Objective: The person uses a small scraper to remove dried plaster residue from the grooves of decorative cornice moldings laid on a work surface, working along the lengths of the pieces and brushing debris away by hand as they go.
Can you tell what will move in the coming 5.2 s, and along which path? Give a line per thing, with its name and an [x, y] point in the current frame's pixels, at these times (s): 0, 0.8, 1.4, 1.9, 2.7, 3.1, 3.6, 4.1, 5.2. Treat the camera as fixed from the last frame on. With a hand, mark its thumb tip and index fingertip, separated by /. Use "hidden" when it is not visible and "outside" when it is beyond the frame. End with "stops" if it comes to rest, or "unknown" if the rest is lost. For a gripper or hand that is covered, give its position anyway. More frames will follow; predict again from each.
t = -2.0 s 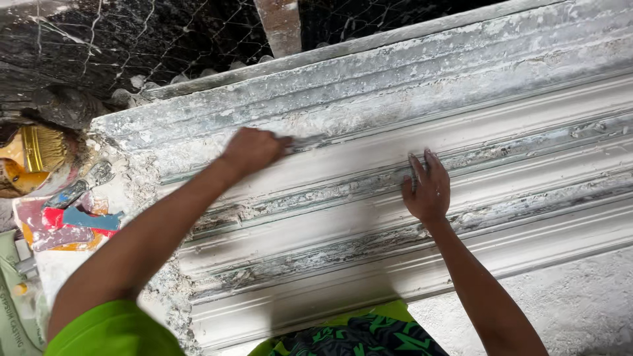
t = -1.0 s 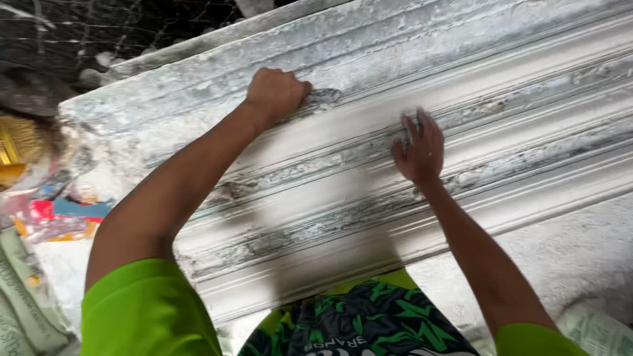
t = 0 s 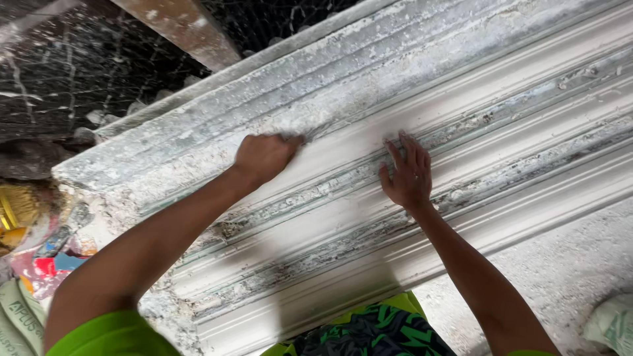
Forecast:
small metal scraper: [304, 137] [369, 91] [393, 79] [354, 123] [460, 73] [373, 99] [499, 42] [344, 99] [518, 45]
left hand: [298, 144]/[307, 135] [354, 103]/[359, 91] [386, 89]/[385, 77] [343, 144]/[356, 128] [451, 86]/[442, 88] [370, 108]/[371, 102] [489, 48]/[479, 50] [339, 110]/[327, 99] [495, 58]/[498, 52]
right hand: [385, 163]/[389, 142] [368, 167]/[372, 143] [498, 104]/[505, 81] [499, 105]/[510, 81] [493, 107]/[509, 81] [495, 103]/[509, 78] [497, 102]/[510, 74] [489, 101]/[502, 79] outside

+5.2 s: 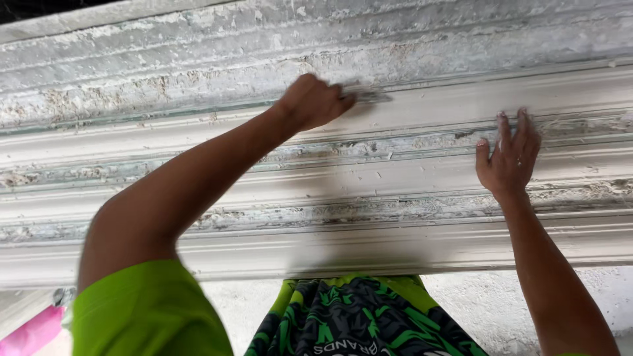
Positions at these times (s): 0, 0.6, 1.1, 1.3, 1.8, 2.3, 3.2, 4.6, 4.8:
small metal scraper: [358, 97] [489, 84] [395, 96] [535, 77] [389, 75] [468, 72] [437, 86] outside outside
left hand: [330, 103]/[339, 97] [468, 87]/[459, 90] [376, 107]/[363, 103] [507, 79]/[495, 80] [378, 82]/[373, 72] [444, 84]/[454, 72] [419, 99]/[432, 86] outside [628, 62]/[624, 59]
right hand: [484, 138]/[503, 114] [487, 138]/[507, 114] [480, 137]/[501, 116] [482, 138]/[501, 115] [469, 135]/[489, 112] [615, 114]/outside outside outside [625, 119]/outside

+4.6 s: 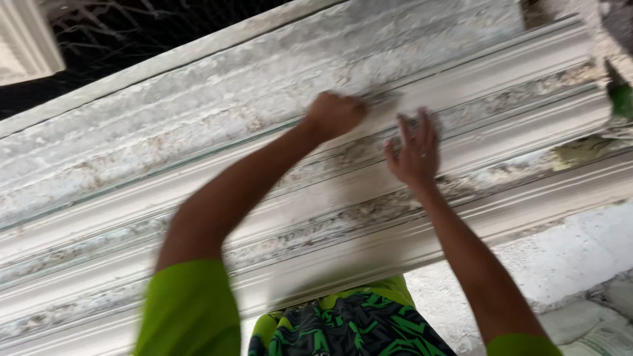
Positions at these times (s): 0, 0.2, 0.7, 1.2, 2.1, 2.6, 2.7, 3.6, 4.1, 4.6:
small metal scraper: [370, 101] [391, 83] [379, 80] [382, 80] [401, 82] [401, 78] [405, 78] [417, 76] [411, 76] [426, 72]
left hand: [357, 112]/[355, 107] [374, 96]/[373, 93] [369, 85]/[359, 83] [370, 90]/[359, 86] [387, 88]/[376, 79] [400, 86]/[404, 70] [393, 84]/[397, 71] [399, 81]/[413, 65] [400, 90]/[408, 72] [413, 81]/[425, 66]
right hand: [388, 139]/[402, 115] [384, 142]/[392, 118] [520, 96]/[532, 72] [512, 98]/[528, 77] [512, 100]/[529, 77] [513, 102]/[530, 77] [511, 104]/[529, 78] [509, 103]/[528, 79] [507, 101]/[527, 74] [504, 102]/[523, 77]

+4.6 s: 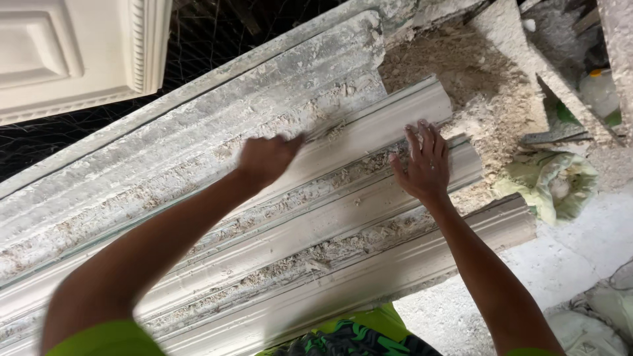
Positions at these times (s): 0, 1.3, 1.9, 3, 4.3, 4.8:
small metal scraper: [309, 136] [400, 96] [392, 97] [397, 108] [241, 248] outside
left hand: [297, 147]/[308, 130] [383, 107]/[398, 89] [374, 111]/[386, 94] [381, 129]/[392, 114] [250, 272]/[240, 260] outside
right hand: [395, 153]/[410, 128] [398, 152]/[411, 123] [399, 153]/[409, 126] [394, 157]/[406, 132] [378, 146]/[377, 125] [183, 318]/[176, 314]

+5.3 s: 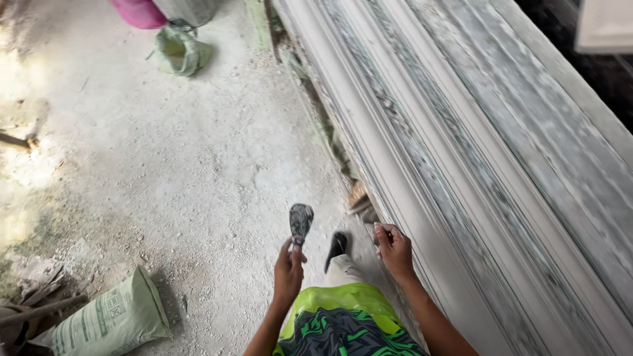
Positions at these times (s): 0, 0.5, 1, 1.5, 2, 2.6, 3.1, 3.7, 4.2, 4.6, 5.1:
small metal scraper: [299, 230] [274, 134] [320, 75] [377, 50] [399, 80] [389, 72] [385, 62] [368, 41] [383, 40] [379, 32] outside
left hand: [298, 250]/[296, 239] [268, 150]/[276, 146] [327, 85]/[322, 92] [362, 46]/[367, 37] [386, 77]/[392, 75] [378, 76]/[384, 72] [369, 62]/[373, 57] [360, 38]/[365, 32] [349, 43]/[355, 30] [352, 40]/[358, 26] [341, 22]/[348, 29]
right hand: [378, 230]/[375, 230] [334, 139]/[337, 152] [327, 107]/[339, 94] [372, 57]/[382, 53] [393, 80]/[400, 77] [386, 76]/[392, 72] [381, 61]/[386, 61] [369, 46]/[376, 46] [381, 39]/[383, 47] [376, 30]/[375, 40] outside/[358, 13]

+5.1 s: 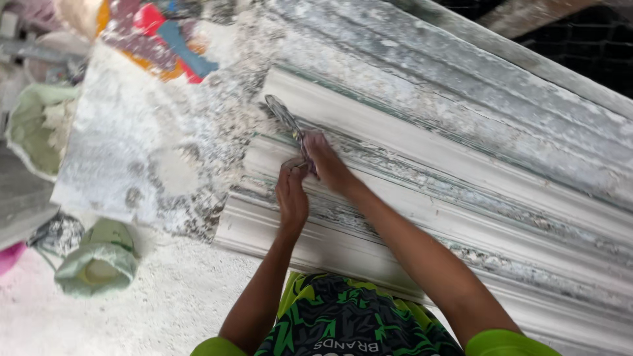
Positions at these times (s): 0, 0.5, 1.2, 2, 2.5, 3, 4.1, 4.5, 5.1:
small metal scraper: [291, 124] [331, 135] [358, 138] [452, 178] [472, 185] [496, 187] [463, 182] [500, 195] [547, 211]
left hand: [297, 166]/[306, 160] [313, 147]/[316, 131] [342, 139]/[349, 137] [441, 178]/[439, 174] [455, 183]/[456, 179] [487, 186]/[485, 181] [452, 185]/[464, 174] [490, 196]/[491, 189] [538, 208]/[540, 206]
right hand: [308, 137]/[300, 131] [470, 208]/[484, 197] [485, 221]/[496, 214] [481, 217]/[498, 212] [477, 215]/[492, 210] [465, 206]/[477, 205] [546, 233]/[565, 229] [539, 234]/[555, 231] [543, 232]/[561, 231]

